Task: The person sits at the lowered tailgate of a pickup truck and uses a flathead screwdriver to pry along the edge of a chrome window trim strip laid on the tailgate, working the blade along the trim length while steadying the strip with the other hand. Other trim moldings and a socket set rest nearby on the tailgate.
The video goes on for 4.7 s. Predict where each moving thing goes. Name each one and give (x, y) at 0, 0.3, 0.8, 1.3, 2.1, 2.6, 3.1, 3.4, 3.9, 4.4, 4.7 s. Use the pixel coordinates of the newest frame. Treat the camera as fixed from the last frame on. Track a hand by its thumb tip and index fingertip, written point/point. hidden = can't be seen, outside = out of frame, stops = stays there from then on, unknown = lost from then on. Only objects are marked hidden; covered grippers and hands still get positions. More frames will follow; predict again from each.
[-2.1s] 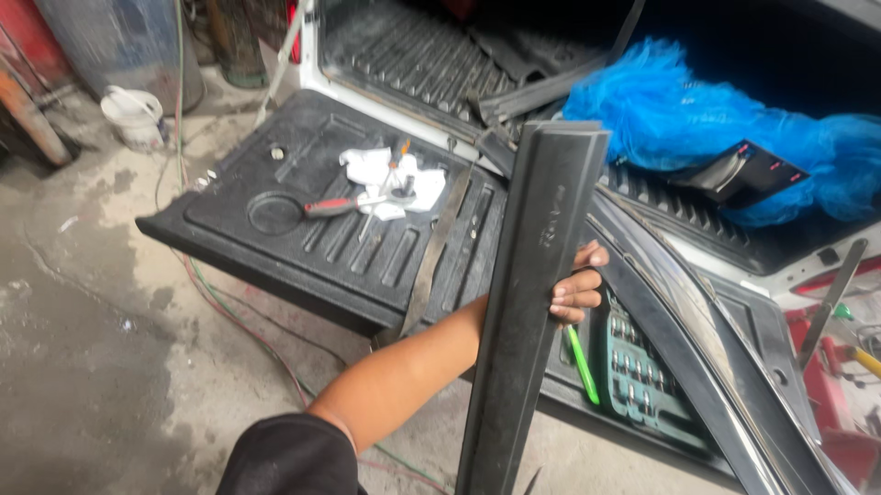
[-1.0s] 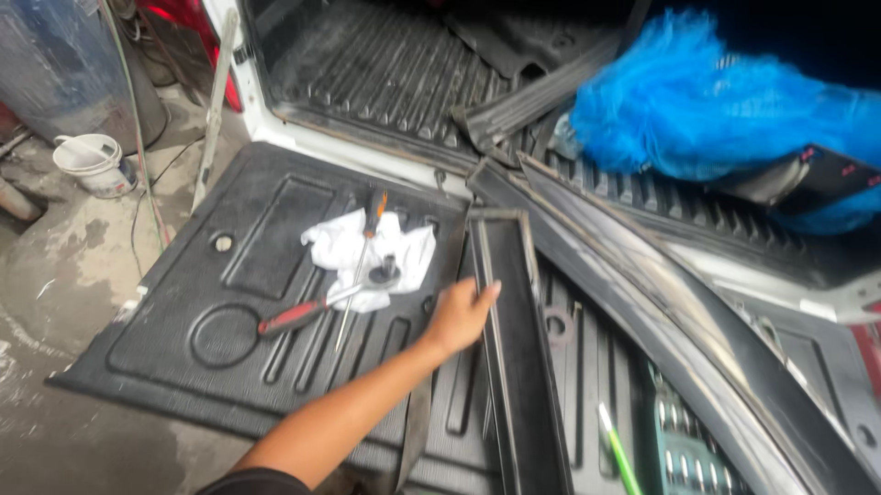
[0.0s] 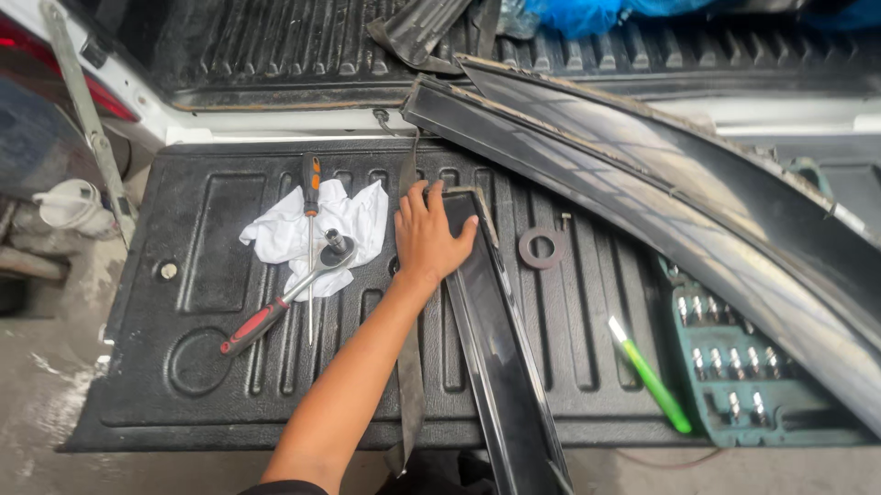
long black window visor trim strip: (498, 351) (493, 358) (497, 374) (490, 369) (496, 373) (500, 377) (502, 378) (501, 374) (496, 372) (483, 364) (471, 362)
yellow and black handled flathead screwdriver: hidden (559, 491) (557, 394) (542, 354) (547, 347) (555, 346) (555, 345) (547, 346) (551, 355) (546, 367) (538, 365)
left hand: (474, 220)/(437, 182) (482, 219)/(445, 180) (496, 232)/(463, 180) (498, 236)/(452, 177) (497, 242)/(457, 185) (498, 243)/(458, 185) (498, 242)/(459, 185) (499, 243)/(459, 187) (498, 243)/(457, 184) (492, 245)/(452, 187) (487, 245)/(450, 184)

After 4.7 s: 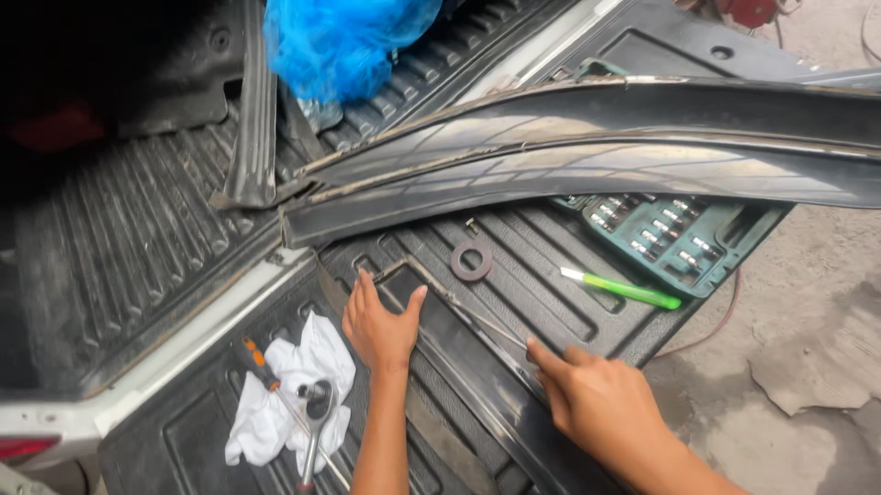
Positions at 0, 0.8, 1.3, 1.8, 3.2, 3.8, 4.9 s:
long black window visor trim strip: (489, 389) (498, 392) (502, 385) (529, 415) (530, 406) (531, 403) (541, 416)
yellow and black handled flathead screwdriver: (529, 349) (577, 387) (618, 407) (618, 428) (578, 386) (596, 393) (594, 409)
left hand: (425, 290)/(359, 270) (459, 306)/(441, 290) (445, 289)/(434, 288) (471, 311)/(462, 312) (467, 305)/(463, 306) (463, 304)/(460, 302) (484, 321)/(479, 320)
right hand: (535, 373)/(520, 337) (588, 416)/(589, 386) (623, 432)/(621, 399) (632, 447)/(630, 413) (596, 414)/(585, 382) (604, 415)/(596, 381) (609, 445)/(602, 401)

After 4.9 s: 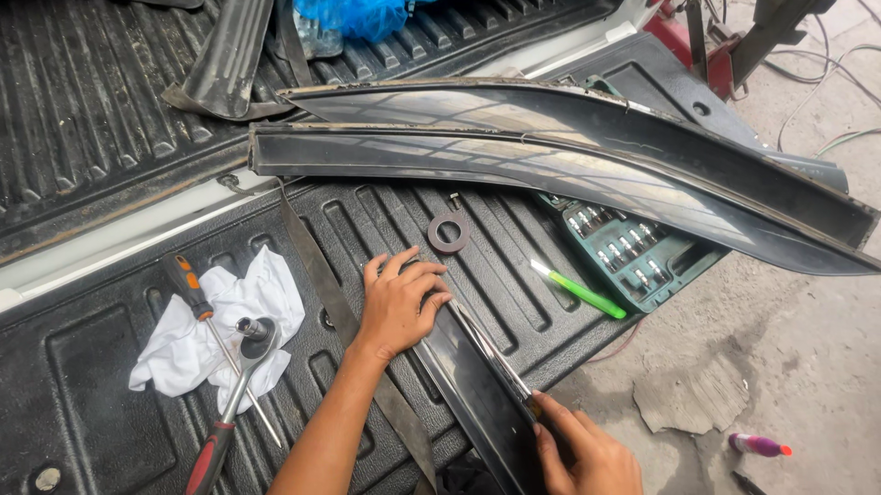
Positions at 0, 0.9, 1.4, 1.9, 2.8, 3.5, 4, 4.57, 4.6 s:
long black window visor trim strip: (482, 396) (471, 379) (463, 367) (468, 366) (477, 371) stops
yellow and black handled flathead screwdriver: (530, 397) (543, 363) (558, 371) (559, 356) (553, 376) (559, 367) (558, 378) (557, 366) (559, 368)
left hand: (447, 297)/(441, 295) (445, 289)/(439, 284) (444, 289)/(441, 281) stops
right hand: (537, 431)/(539, 392) (552, 387)/(553, 368) (566, 379)/(563, 363) (570, 373)/(571, 359) (558, 381)/(558, 365) (575, 384)/(577, 372) (568, 391)/(565, 375) (575, 386)/(577, 371) (574, 388)/(575, 372)

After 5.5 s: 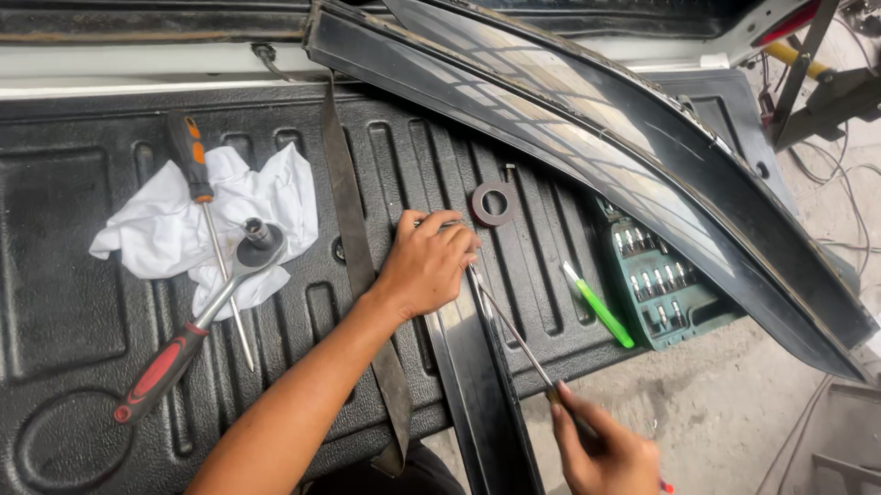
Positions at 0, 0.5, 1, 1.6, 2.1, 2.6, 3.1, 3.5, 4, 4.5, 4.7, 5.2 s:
long black window visor trim strip: (472, 360) (465, 363) (446, 381) (451, 370) (460, 357) (460, 359) (461, 347) (464, 345) (463, 343) (464, 357) stops
yellow and black handled flathead screwdriver: (551, 388) (541, 384) (529, 369) (520, 357) (542, 377) (521, 365) (526, 360) (528, 364) (518, 363) (516, 375) (527, 387) (527, 378)
left hand: (472, 254)/(470, 248) (461, 249)/(460, 242) (447, 242)/(447, 239) (451, 239)/(450, 235) (457, 246)/(460, 239) (459, 247)/(462, 240) (462, 244)/(464, 237) (462, 244)/(463, 237) (476, 254)/(468, 235) (464, 258)/(459, 251) (465, 255)/(461, 248) (462, 251)/(459, 246)
right hand: (558, 406)/(563, 386) (542, 397)/(546, 377) (528, 388)/(526, 363) (520, 386)/(526, 361) (530, 395)/(538, 371) (520, 391)/(530, 366) (526, 384)/(536, 360) (525, 379)/(535, 358) (517, 391)/(533, 362) (524, 412)/(540, 389) (534, 407)/(546, 392) (533, 403)/(542, 380)

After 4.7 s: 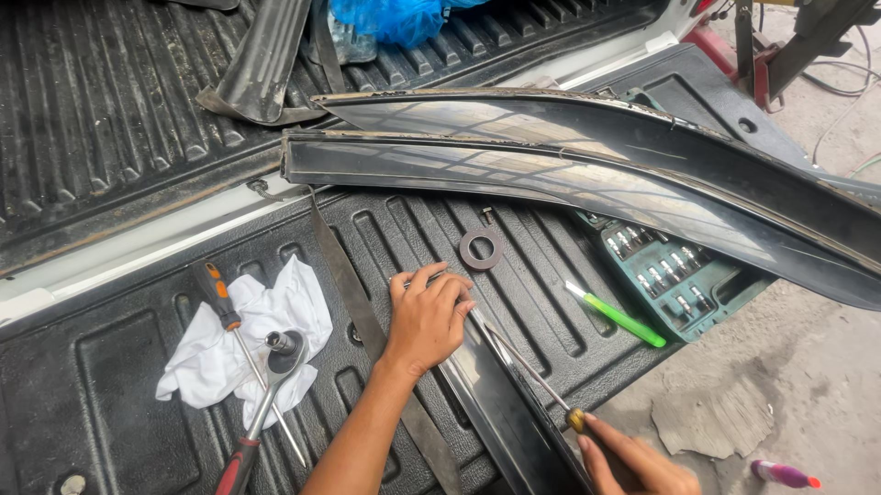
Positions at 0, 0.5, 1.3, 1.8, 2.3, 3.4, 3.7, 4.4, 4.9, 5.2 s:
yellow and black handled flathead screwdriver: (570, 412) (566, 404) (561, 390) (566, 381) (568, 382) (584, 395) (582, 389) (572, 386) (575, 396) (563, 389)
right hand: (583, 432)/(590, 413) (579, 428)/(581, 402) (585, 422)/(583, 396) (589, 407)/(589, 389) (590, 404)/(591, 387) (603, 410)/(604, 396) (603, 408)/(600, 392) (591, 406)/(592, 392) (597, 418)/(598, 396) (585, 418)/(586, 394)

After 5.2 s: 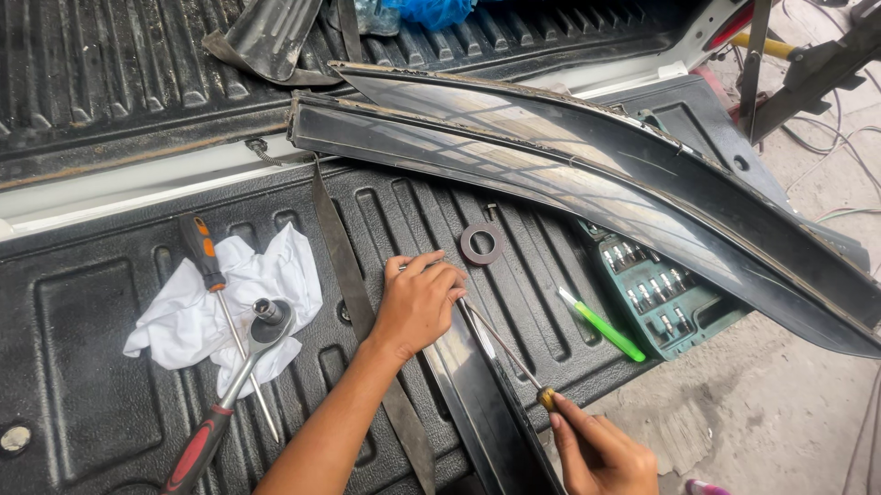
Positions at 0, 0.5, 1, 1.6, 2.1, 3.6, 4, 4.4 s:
yellow and black handled flathead screwdriver: (542, 392) (543, 389) (551, 390) (546, 380) (553, 403) (563, 382) (576, 397) (561, 392)
right hand: (560, 422)/(565, 399) (561, 419)/(563, 396) (571, 419)/(573, 398) (573, 413)/(577, 392) (567, 420)/(570, 397) (580, 406)/(583, 384) (603, 422)/(605, 403) (583, 417)/(585, 394)

